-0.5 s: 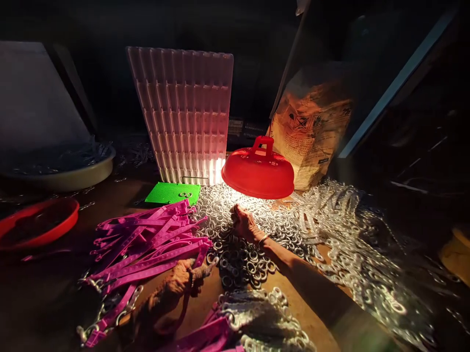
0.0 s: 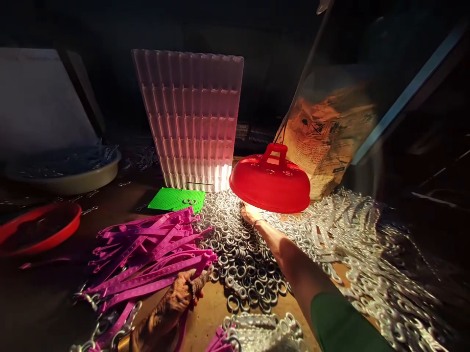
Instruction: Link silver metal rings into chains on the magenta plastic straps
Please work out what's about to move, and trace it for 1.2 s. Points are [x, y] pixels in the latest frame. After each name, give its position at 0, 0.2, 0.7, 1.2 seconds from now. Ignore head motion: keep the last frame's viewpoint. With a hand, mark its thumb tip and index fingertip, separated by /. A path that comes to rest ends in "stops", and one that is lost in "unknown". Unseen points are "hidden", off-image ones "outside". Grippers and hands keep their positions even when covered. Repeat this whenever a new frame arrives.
silver metal ring: hidden [246, 208] [217, 278] hidden

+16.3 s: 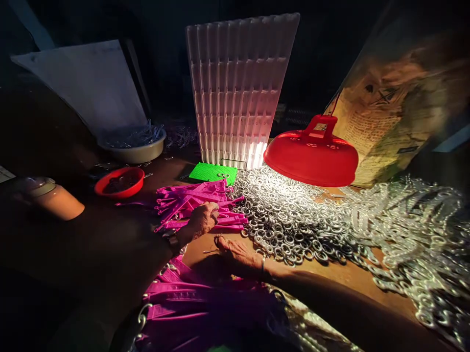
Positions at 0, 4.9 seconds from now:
left hand: [217, 213]/[220, 211] [254, 228]/[249, 235]
right hand: [229, 257]/[218, 246] [260, 226]/[259, 229]

